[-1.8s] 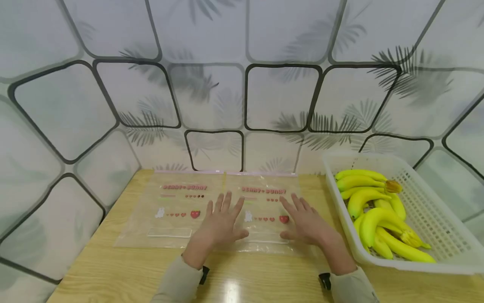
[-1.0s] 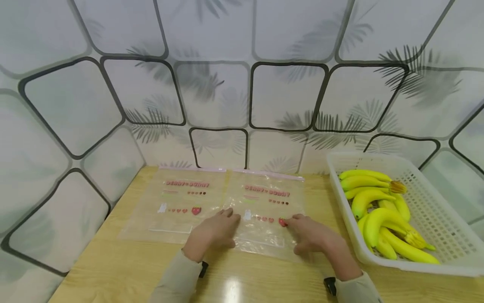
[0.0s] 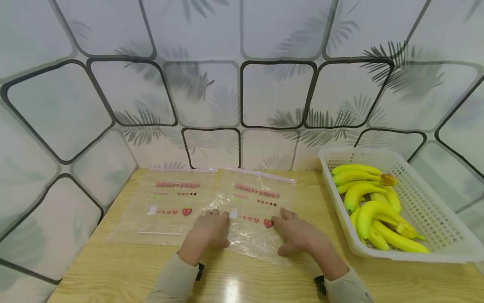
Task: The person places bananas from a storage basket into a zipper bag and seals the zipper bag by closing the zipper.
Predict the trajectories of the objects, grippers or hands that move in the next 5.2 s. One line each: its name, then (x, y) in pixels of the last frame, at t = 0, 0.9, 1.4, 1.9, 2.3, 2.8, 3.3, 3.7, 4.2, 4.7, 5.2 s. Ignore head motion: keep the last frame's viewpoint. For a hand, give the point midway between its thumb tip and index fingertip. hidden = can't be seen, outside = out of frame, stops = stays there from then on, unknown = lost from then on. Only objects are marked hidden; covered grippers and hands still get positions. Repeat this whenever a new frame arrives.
clear zipper bag with red print: (254, 210) (254, 217) (249, 218) (247, 219) (244, 218) (245, 214) (242, 215) stops
left hand: (226, 233) (232, 236) (234, 242) (232, 233) (234, 237) (229, 234) (221, 231) (221, 227) (226, 223) stops
right hand: (277, 236) (284, 234) (281, 233) (284, 234) (282, 235) (279, 237) (272, 241) (269, 243) stops

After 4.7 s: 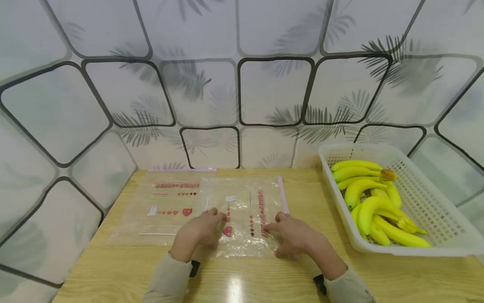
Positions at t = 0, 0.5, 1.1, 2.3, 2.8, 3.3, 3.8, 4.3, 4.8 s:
left hand: (225, 225) (225, 223) (225, 222) (284, 212) (286, 214) (282, 214) (286, 214) (274, 211) (272, 213)
right hand: (271, 242) (270, 241) (270, 241) (305, 211) (305, 210) (304, 211) (305, 210) (302, 208) (286, 206)

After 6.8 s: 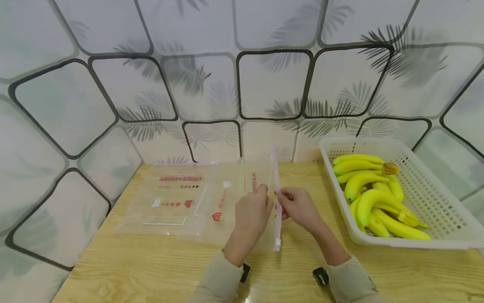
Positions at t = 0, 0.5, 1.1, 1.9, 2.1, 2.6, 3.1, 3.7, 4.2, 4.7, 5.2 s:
clear zipper bag with red print: (231, 200) (231, 197) (240, 191) (229, 194) (228, 192) (232, 189) (245, 193) stops
left hand: (265, 199) (266, 192) (250, 184) (278, 195) (277, 197) (249, 179) (240, 179) (243, 181) (241, 181) (246, 179) (247, 177)
right hand: (275, 195) (277, 193) (284, 191) (273, 193) (272, 192) (277, 191) (282, 191) (288, 189) (289, 185) (282, 189) (281, 188)

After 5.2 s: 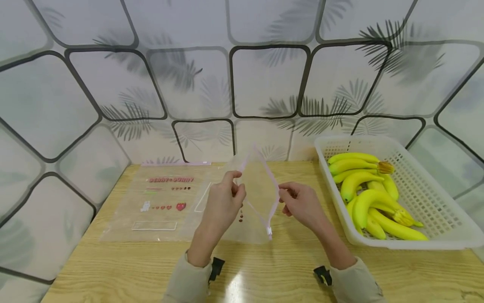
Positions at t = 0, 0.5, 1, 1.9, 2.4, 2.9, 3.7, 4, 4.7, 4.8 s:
small bunch of yellow bananas: (369, 199) (369, 199) (369, 199) (371, 200) (365, 194) (364, 186) (347, 154) (323, 158) (273, 183) (271, 183)
right hand: (277, 190) (281, 186) (322, 173) (355, 192) (364, 198) (367, 199) (344, 161) (323, 163) (280, 189) (279, 192)

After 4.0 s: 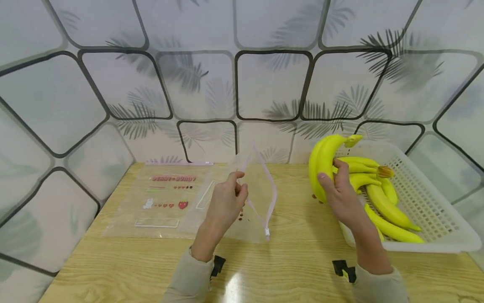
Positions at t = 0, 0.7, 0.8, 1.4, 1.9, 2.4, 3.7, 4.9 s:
small bunch of yellow bananas: (323, 159) (274, 182) (272, 182) (270, 180) (268, 181) (264, 195) (273, 208) (266, 199)
left hand: (245, 179) (244, 178) (245, 179) (247, 180) (249, 180) (252, 181) (263, 191) (256, 181)
right hand: (323, 165) (281, 189) (280, 191) (278, 194) (275, 194) (275, 205) (278, 209) (277, 205)

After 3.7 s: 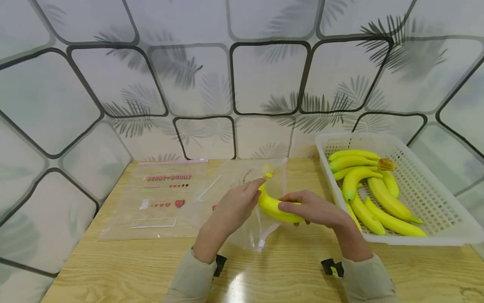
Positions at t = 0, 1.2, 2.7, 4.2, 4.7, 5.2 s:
clear zipper bag with red print: (239, 200) (241, 197) (245, 196) (230, 185) (227, 173) (224, 177)
small bunch of yellow bananas: (271, 205) (265, 197) (261, 188) (212, 212) (225, 191) (228, 202)
left hand: (262, 188) (254, 178) (249, 170) (242, 150) (213, 122) (196, 129)
right hand: (278, 206) (276, 202) (281, 183) (267, 170) (256, 140) (242, 133)

